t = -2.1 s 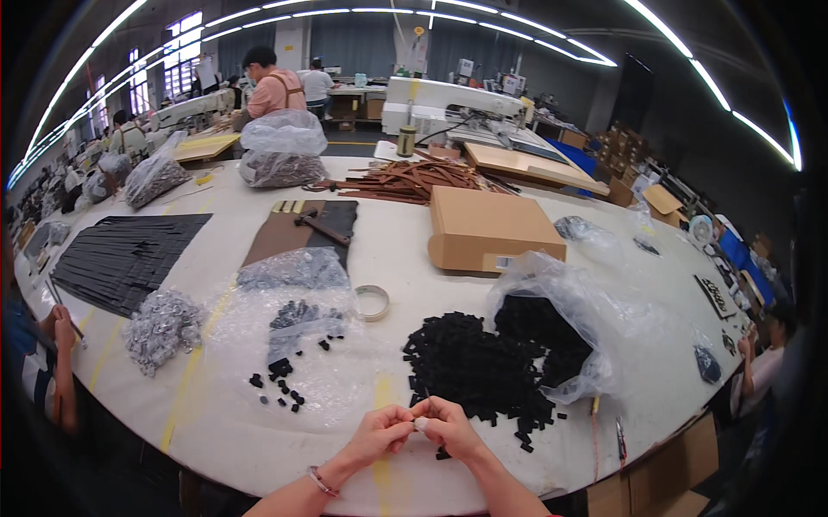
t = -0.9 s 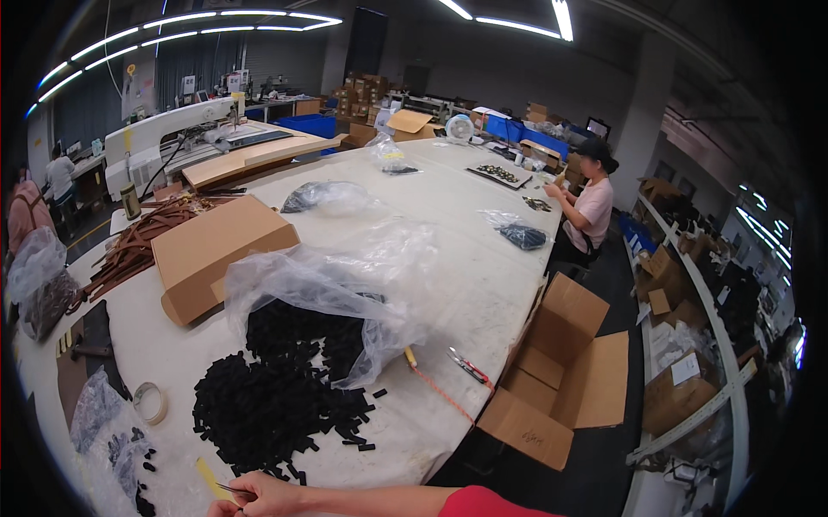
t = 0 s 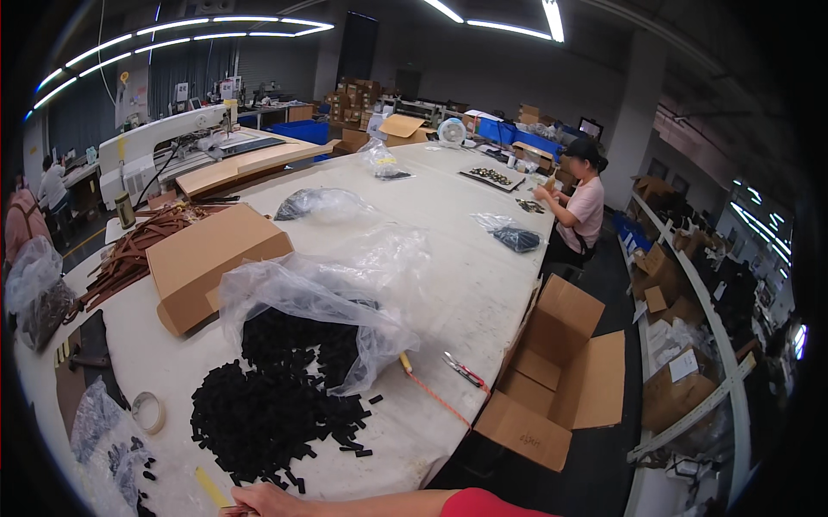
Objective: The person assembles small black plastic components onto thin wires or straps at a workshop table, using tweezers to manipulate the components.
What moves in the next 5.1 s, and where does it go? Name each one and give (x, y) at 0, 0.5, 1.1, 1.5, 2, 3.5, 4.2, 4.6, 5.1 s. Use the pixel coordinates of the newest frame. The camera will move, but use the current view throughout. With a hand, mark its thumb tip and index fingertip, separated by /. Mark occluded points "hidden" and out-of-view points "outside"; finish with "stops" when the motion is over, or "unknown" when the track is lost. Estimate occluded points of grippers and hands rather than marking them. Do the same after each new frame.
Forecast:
metal tweezers: (237, 509) (237, 506) (242, 507) (237, 515) outside (242, 481) (252, 500) (252, 474) (243, 464)
small black loop piece: hidden (218, 514) (231, 509) outside outside (234, 483) (240, 499) hidden hidden
left hand: (242, 516)/(242, 507) (213, 513)/(212, 507) (230, 512)/(226, 505) (226, 516)/(227, 509) outside/(239, 516) (243, 507)/(241, 503) (229, 501)/(241, 506) (167, 510)/(182, 510) (218, 496)/(223, 488)
right hand: (250, 515)/(250, 507) (234, 513)/(239, 502) (251, 508)/(249, 504) (248, 512)/(252, 513) outside (244, 486)/(247, 483) (256, 504)/(254, 498) (258, 473)/(245, 462) (247, 482)/(245, 479)

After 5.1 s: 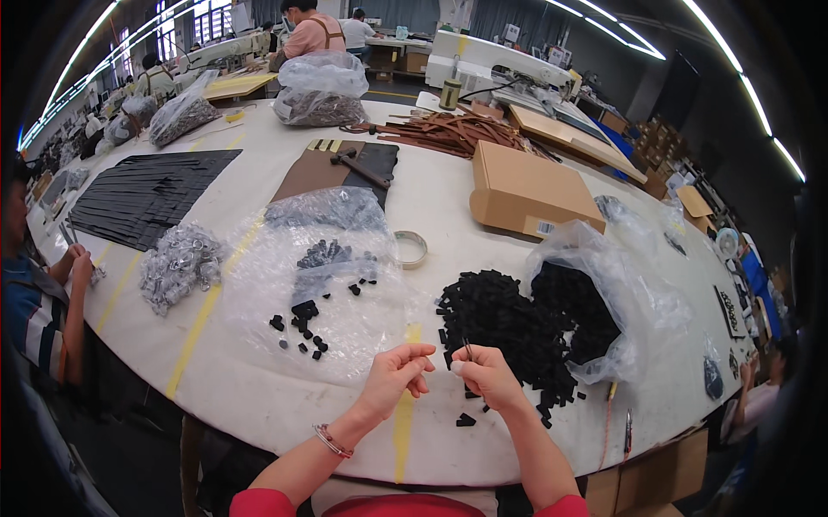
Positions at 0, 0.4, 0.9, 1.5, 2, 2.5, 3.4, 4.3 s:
metal tweezers: (468, 353) (461, 367) (464, 360) (453, 362) (458, 365) (455, 374) (446, 385) (448, 371)
small black loop piece: (441, 371) (440, 381) (443, 382) (431, 374) (440, 364) (442, 367) (436, 375) (432, 395)
left hand: (419, 356)/(428, 354) (432, 369)/(439, 371) (440, 368)/(443, 369) (429, 359)/(432, 361) (435, 370)/(432, 372) (437, 371)/(431, 372) (435, 378)/(434, 379) (430, 393)/(426, 395)
right hand: (454, 367)/(453, 363) (448, 383)/(444, 382) (446, 380)/(446, 381) (435, 375)/(435, 374) (445, 370)/(446, 373) (445, 374)/(447, 373) (441, 380)/(445, 375) (437, 395)/(443, 393)

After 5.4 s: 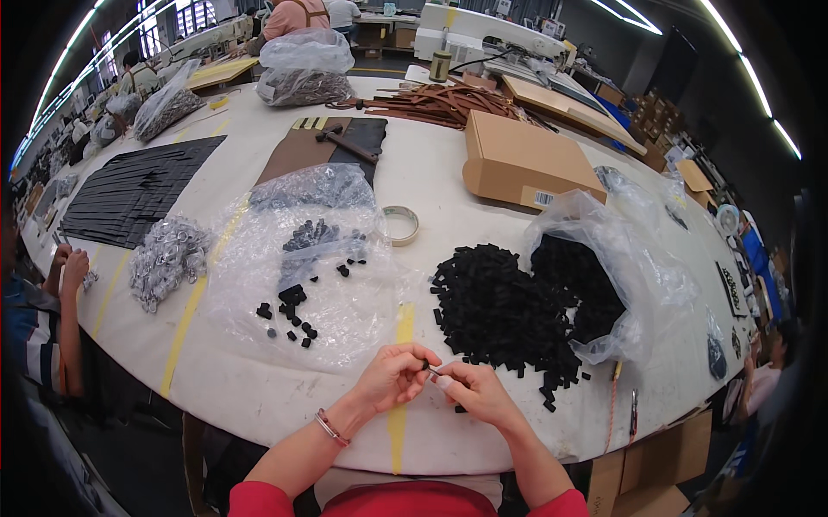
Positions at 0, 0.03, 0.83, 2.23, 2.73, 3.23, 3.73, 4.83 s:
metal tweezers: (436, 372) (436, 374) (451, 352) (444, 326) (454, 350) (444, 346) (440, 370) (444, 347)
small black loop piece: (426, 364) (424, 366) (439, 344) hidden hidden hidden hidden hidden
small black loop piece: hidden hidden hidden (428, 343) (430, 359) (432, 348) (428, 363) hidden
left hand: (418, 365)/(432, 360) (417, 365)/(431, 362) (427, 365)/(428, 362) (412, 337)/(418, 331) (425, 349)/(426, 350) (426, 355)/(422, 361) (426, 359)/(423, 364) (427, 368)/(423, 366)
right hand: (441, 380)/(437, 378) (442, 380)/(436, 379) (449, 356)/(449, 356) (435, 340)/(436, 341) (438, 361)/(434, 360) (438, 356)/(440, 352) (437, 366)/(438, 361) (433, 364)/(438, 357)

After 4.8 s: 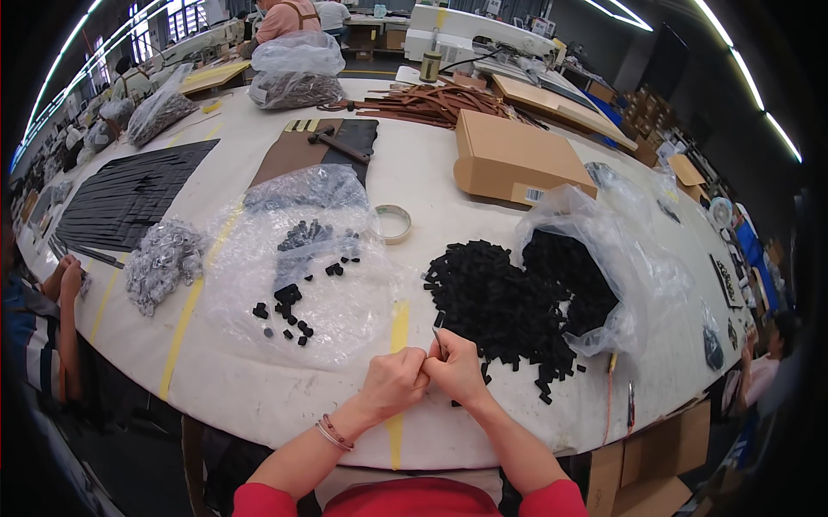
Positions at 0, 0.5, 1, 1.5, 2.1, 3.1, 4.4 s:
metal tweezers: (439, 343) (436, 342) (425, 340) (437, 352) (427, 366) (439, 343) (467, 396)
small black loop piece: hidden hidden hidden (420, 363) (415, 360) (429, 339) hidden
left hand: (422, 364)/(419, 361) (426, 355)/(420, 354) (421, 356)/(421, 352) (417, 358)/(424, 354) (409, 361)/(420, 356) (424, 359)/(428, 358) (394, 356)/(402, 349)
right hand: (429, 359)/(433, 353) (432, 351)/(437, 349) (429, 350)/(436, 347) (432, 356)/(437, 351) (434, 368)/(430, 373) (438, 352)/(442, 352) (467, 400)/(469, 390)

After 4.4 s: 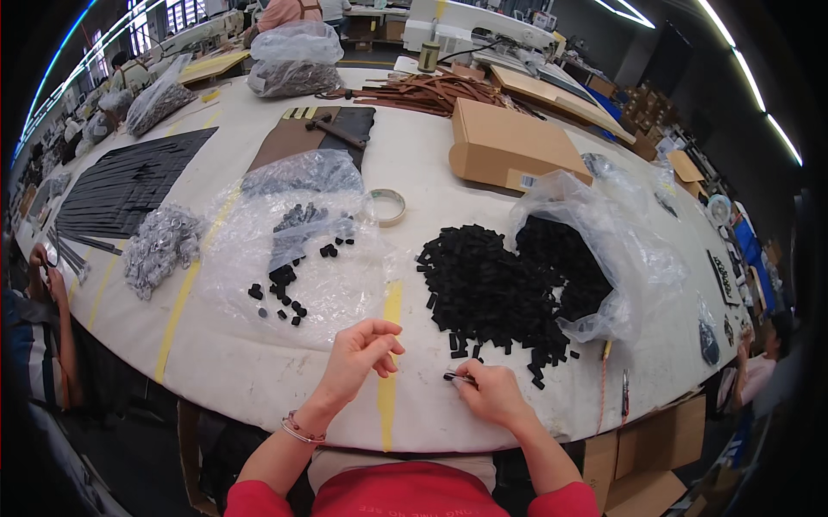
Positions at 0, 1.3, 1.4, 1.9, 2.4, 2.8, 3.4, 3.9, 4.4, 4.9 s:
metal tweezers: (461, 379) (461, 347) (461, 348) (458, 350) (443, 365) (446, 370) (461, 345) (440, 351) (427, 356) (430, 367)
small black loop piece: (449, 376) (438, 346) (438, 347) (439, 345) (436, 358) (433, 355) (437, 372) (425, 356) (417, 352) (421, 361)
left hand: (387, 335)/(396, 328) (429, 353)/(435, 343) (430, 355)/(435, 345) (435, 356)/(436, 346) (429, 346)/(432, 356) (432, 354)/(431, 358) (432, 371)/(432, 369) (421, 356)/(421, 355) (412, 351)/(422, 347) (414, 359)/(427, 358)
right hand: (460, 383)/(462, 372) (442, 352)/(442, 352) (443, 353)/(442, 351) (445, 351)/(445, 351) (440, 360)/(445, 356) (441, 360)/(445, 352) (445, 372)/(448, 369) (432, 357)/(436, 348) (435, 363)/(434, 363) (435, 370)/(428, 373)

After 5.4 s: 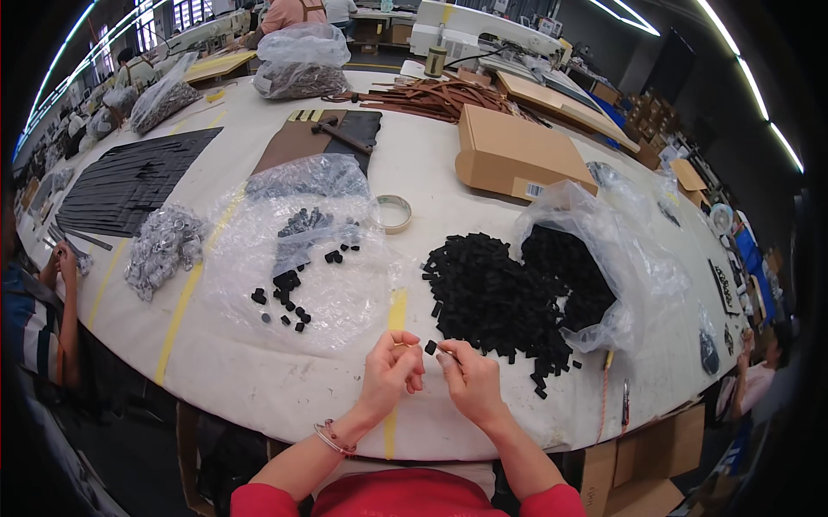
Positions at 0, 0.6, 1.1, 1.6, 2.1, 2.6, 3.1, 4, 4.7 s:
metal tweezers: (446, 354) (461, 373) (435, 378) (465, 357) (460, 358) (451, 356) (447, 371) (455, 362) (432, 361)
small black loop piece: (431, 348) (337, 291) stops
small black loop piece: hidden (449, 368) (429, 367) (438, 366) (435, 370) (436, 357) (435, 363) hidden (419, 357)
left hand: (417, 350)/(422, 357) (368, 316)/(390, 329) (406, 340)/(410, 341) (430, 360)/(432, 357) (431, 363)/(433, 362) (432, 362)/(426, 364) (433, 363)/(429, 368) (434, 368)/(431, 366) (413, 358)/(423, 353)
right hand: (444, 355)/(444, 350) (458, 376)/(467, 368) (442, 379)/(444, 362) (442, 364)/(448, 366) (443, 373)/(440, 369) (442, 364)/(445, 360) (436, 369)/(442, 362) (439, 369)/(445, 368) (437, 370)/(438, 371)

